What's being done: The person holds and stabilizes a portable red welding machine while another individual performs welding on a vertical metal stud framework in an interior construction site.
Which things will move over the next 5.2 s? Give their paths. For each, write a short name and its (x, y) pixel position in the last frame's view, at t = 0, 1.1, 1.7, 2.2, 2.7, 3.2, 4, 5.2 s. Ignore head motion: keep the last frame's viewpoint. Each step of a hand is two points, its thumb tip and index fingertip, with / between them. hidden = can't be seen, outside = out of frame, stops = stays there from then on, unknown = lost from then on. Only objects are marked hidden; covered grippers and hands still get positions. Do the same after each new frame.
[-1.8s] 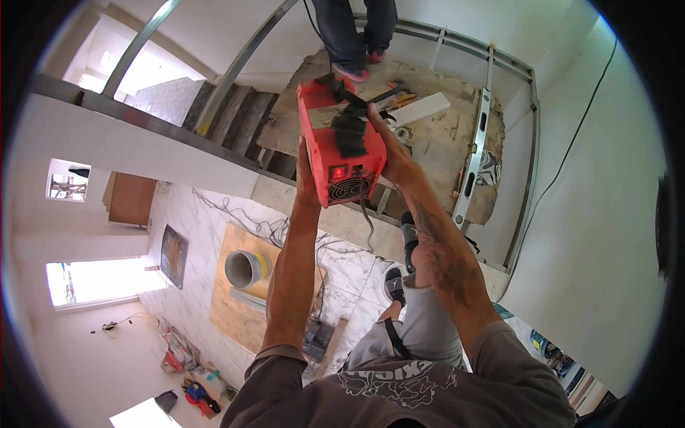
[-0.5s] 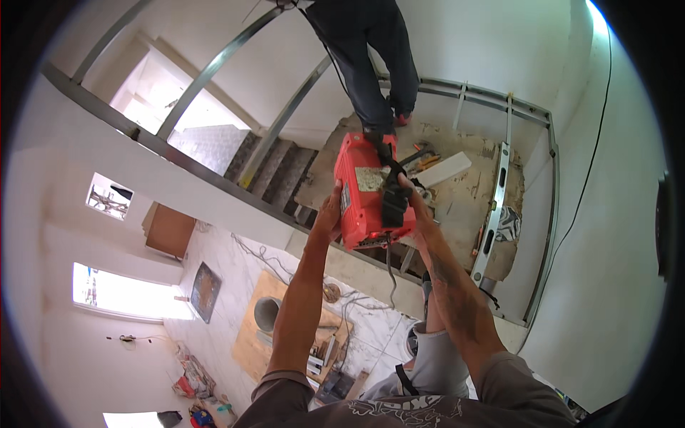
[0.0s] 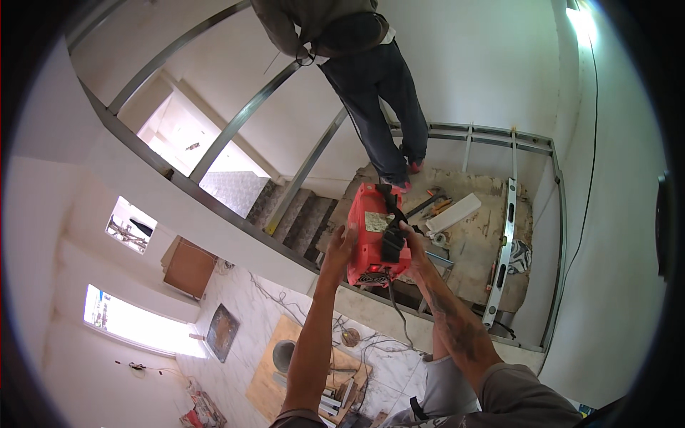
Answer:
left hand: (351, 223)/(346, 225) (361, 227)/(359, 230) (363, 228)/(362, 230) (363, 229)/(358, 230) (366, 227)/(357, 229) (368, 228)/(357, 229) (364, 229)/(360, 230) (359, 232)/(359, 235)

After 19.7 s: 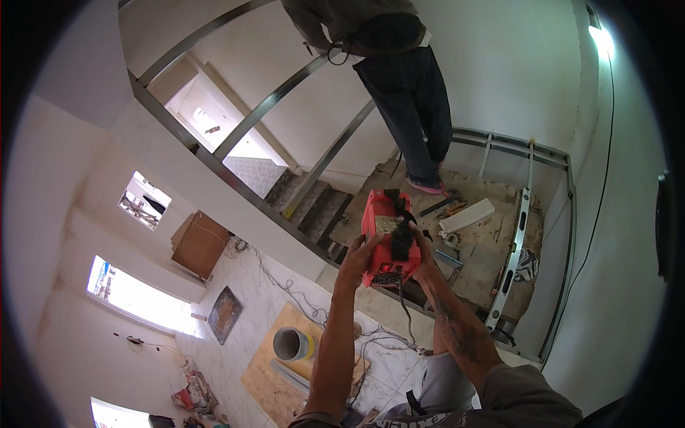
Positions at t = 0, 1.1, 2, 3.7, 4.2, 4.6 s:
red portable welding machine: (390, 238) (392, 237) (405, 229) stops
left hand: (376, 231)/(374, 233) (379, 230)/(376, 231) (394, 223)/(383, 224) (394, 220)/(393, 222) stops
right hand: (414, 219)/(394, 218) (417, 219)/(397, 217) (430, 212)/(418, 219) (434, 212)/(424, 218) stops

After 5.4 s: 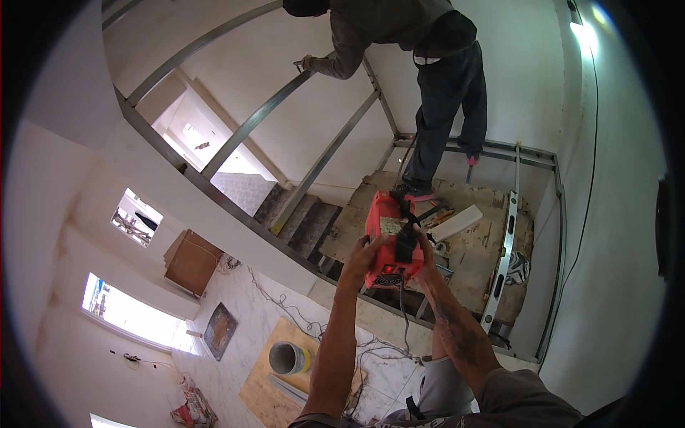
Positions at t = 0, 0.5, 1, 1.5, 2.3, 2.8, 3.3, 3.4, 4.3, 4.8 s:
right hand: (421, 222)/(401, 224) (419, 221)/(413, 231) (417, 220)/(415, 232) (421, 222)/(412, 230) (421, 221)/(404, 227) (420, 222)/(401, 223) (420, 221)/(399, 223) (419, 221)/(399, 223) (414, 220)/(408, 230) (415, 223)/(399, 229)

